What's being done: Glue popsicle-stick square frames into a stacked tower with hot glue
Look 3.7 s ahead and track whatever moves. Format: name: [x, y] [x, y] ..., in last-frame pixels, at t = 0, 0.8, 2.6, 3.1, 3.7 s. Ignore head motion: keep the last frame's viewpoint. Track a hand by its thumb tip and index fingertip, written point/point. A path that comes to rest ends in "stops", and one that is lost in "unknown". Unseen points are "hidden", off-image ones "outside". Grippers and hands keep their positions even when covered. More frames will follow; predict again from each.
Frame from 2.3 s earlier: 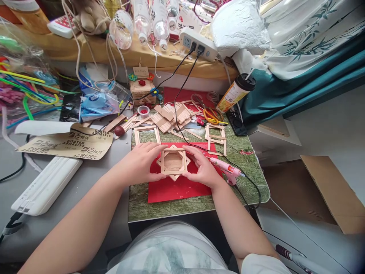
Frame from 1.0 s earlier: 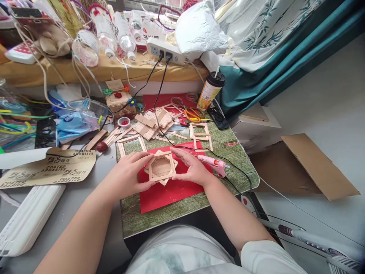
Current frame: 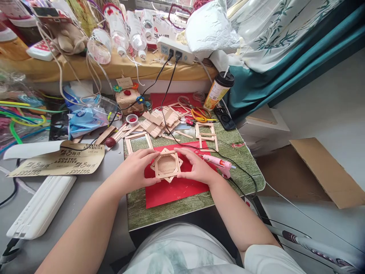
pink hot glue gun: [219, 164] [219, 164] [219, 165] [186, 170] [183, 165]
right hand: [177, 178]/[175, 149] [177, 177]/[174, 150] [210, 170]/[208, 162] [179, 177]/[183, 182] [176, 171]/[182, 181]

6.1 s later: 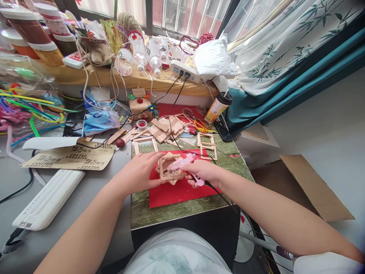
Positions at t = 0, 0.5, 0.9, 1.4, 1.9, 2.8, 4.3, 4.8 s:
pink hot glue gun: [184, 164] [185, 164] [195, 163] [224, 166] [216, 169] stops
right hand: [176, 168]/[186, 174] [178, 168]/[186, 179] [190, 167]/[191, 175] [219, 168]/[219, 167] [214, 172]/[214, 170] [175, 180]/[177, 153] [179, 179]/[177, 156] [178, 180]/[177, 154]

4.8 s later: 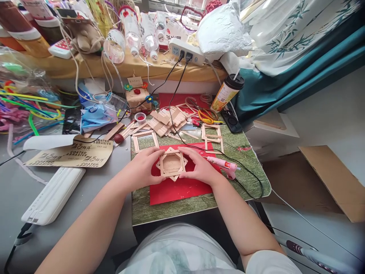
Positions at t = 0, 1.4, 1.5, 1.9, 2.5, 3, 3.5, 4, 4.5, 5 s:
left hand: [166, 177]/[167, 153] [166, 177]/[170, 148] [166, 177]/[170, 148] [166, 177]/[167, 147] [163, 177]/[165, 143] [163, 177]/[164, 143] [160, 175]/[164, 143] [164, 176]/[166, 145] stops

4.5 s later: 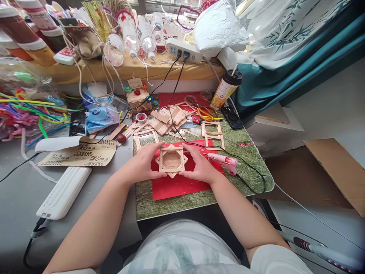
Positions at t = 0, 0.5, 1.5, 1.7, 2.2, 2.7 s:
yellow drink cup with black lid and straw: [225, 90] [225, 90] [222, 90] [223, 89] [255, 78] outside
right hand: [180, 175]/[182, 144] [180, 176]/[182, 144] [220, 91]/[232, 84] [218, 87]/[229, 82] [244, 80]/[269, 59] outside/[205, 232]

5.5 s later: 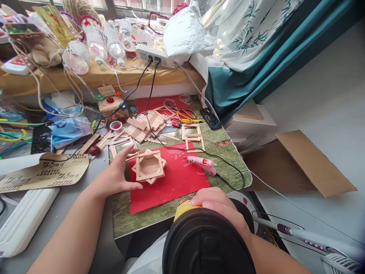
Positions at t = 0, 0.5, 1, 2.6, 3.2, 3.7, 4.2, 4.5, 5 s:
yellow drink cup with black lid and straw: hidden hidden [201, 197] hidden [197, 94] stops
left hand: [142, 184]/[133, 145] [144, 183]/[137, 147] [145, 181]/[138, 146] [145, 183]/[138, 148] [132, 177]/[124, 144] [124, 163]/[126, 162] [118, 158]/[120, 157] [120, 157]/[123, 155] [108, 153]/[112, 149]

